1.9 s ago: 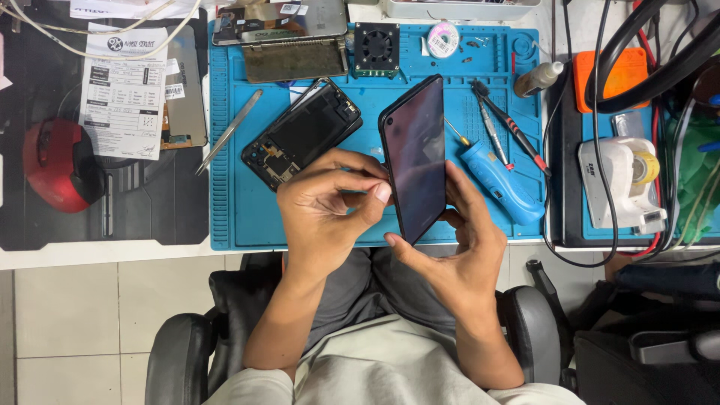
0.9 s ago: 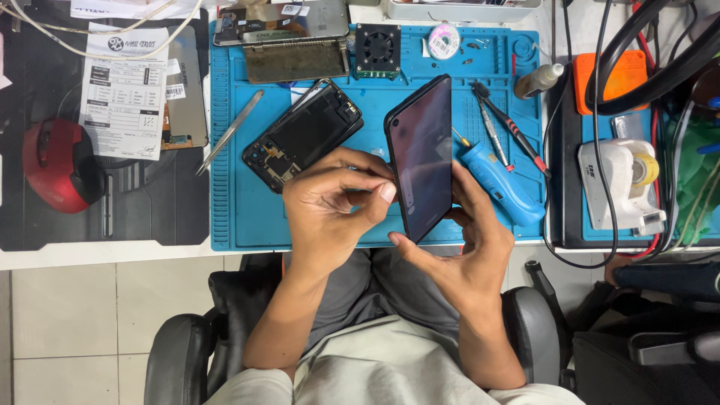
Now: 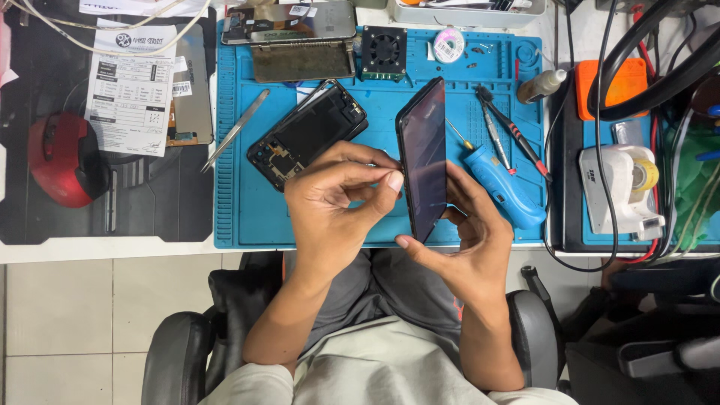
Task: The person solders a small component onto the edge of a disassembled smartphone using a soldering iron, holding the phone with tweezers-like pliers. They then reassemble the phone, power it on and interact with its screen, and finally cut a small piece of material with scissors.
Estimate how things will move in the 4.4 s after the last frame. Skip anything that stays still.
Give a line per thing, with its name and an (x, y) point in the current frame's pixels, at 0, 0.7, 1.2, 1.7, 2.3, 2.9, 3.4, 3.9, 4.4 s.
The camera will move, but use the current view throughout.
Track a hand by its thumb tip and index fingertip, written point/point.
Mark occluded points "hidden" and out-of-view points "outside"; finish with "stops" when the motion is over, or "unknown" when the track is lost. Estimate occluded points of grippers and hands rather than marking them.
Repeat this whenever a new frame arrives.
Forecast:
black smartphone with display: (423, 159) (428, 158) (429, 159) (429, 159) (428, 158) (430, 158) (435, 157) (438, 156) (445, 147)
left hand: (397, 180)/(393, 170) (398, 184)/(394, 173) (399, 183)/(395, 172) (398, 182)/(394, 173) (398, 182)/(395, 172) (400, 182)/(399, 173) (407, 186)/(405, 177) (410, 185)/(408, 177) (404, 178)/(409, 160)
right hand: (399, 242)/(447, 164) (399, 236)/(455, 161) (400, 236)/(458, 161) (400, 236)/(456, 161) (400, 235)/(456, 161) (402, 234)/(458, 162) (404, 234)/(459, 162) (405, 234)/(462, 162) (409, 221)/(494, 155)

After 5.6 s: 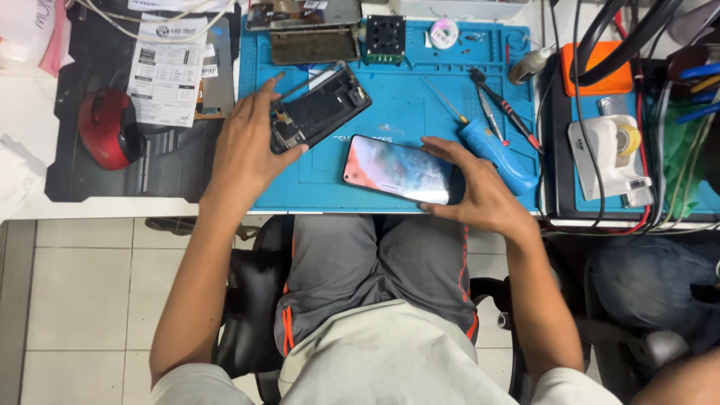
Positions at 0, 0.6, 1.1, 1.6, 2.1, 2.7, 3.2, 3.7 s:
black smartphone with display: (401, 171) (398, 186) (397, 186) (398, 175) stops
black phone inner frame: (315, 111) (323, 126) (318, 157) stops
white plastic film with logo: (318, 74) (318, 74) (318, 74) (322, 80) (319, 82) (369, 47) (422, 76) (442, 105)
left hand: (303, 151)/(269, 75) (305, 168)/(275, 93) (303, 198)/(280, 128) (310, 93)/(299, 74) (310, 88)/(300, 64) (331, 48)/(312, 27) (385, 75)/(365, 48) (406, 113)/(390, 85)
right hand: (425, 213)/(424, 138) (430, 226)/(415, 151) (429, 226)/(423, 152) (525, 335)/(687, 203) (500, 301)/(644, 176) (477, 273)/(596, 178) (481, 274)/(586, 207) (545, 186)/(648, 131)

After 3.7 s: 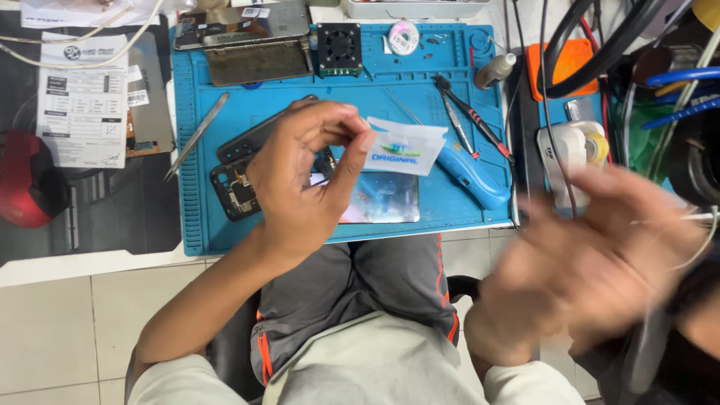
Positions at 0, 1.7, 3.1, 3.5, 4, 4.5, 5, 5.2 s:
white plastic film with logo: (403, 147) (267, 159) (343, 152) (319, 164) (305, 171) stops
black-handled scissors: hidden hidden (397, 196) (411, 193) (372, 208) (370, 206) (374, 204) (374, 201)
left hand: (366, 137)/(345, 110) (301, 160)/(285, 135) (360, 160)/(347, 134) (346, 170)/(333, 138) (333, 179)/(315, 145) (333, 179)/(314, 143) (334, 179)/(318, 144) (334, 178)/(314, 141)
right hand: (519, 236)/(625, 182) outside (407, 232)/(429, 158) (385, 232)/(388, 201) (360, 268)/(372, 201) (361, 253)/(372, 193) (372, 250)/(374, 194) (381, 244)/(378, 195)

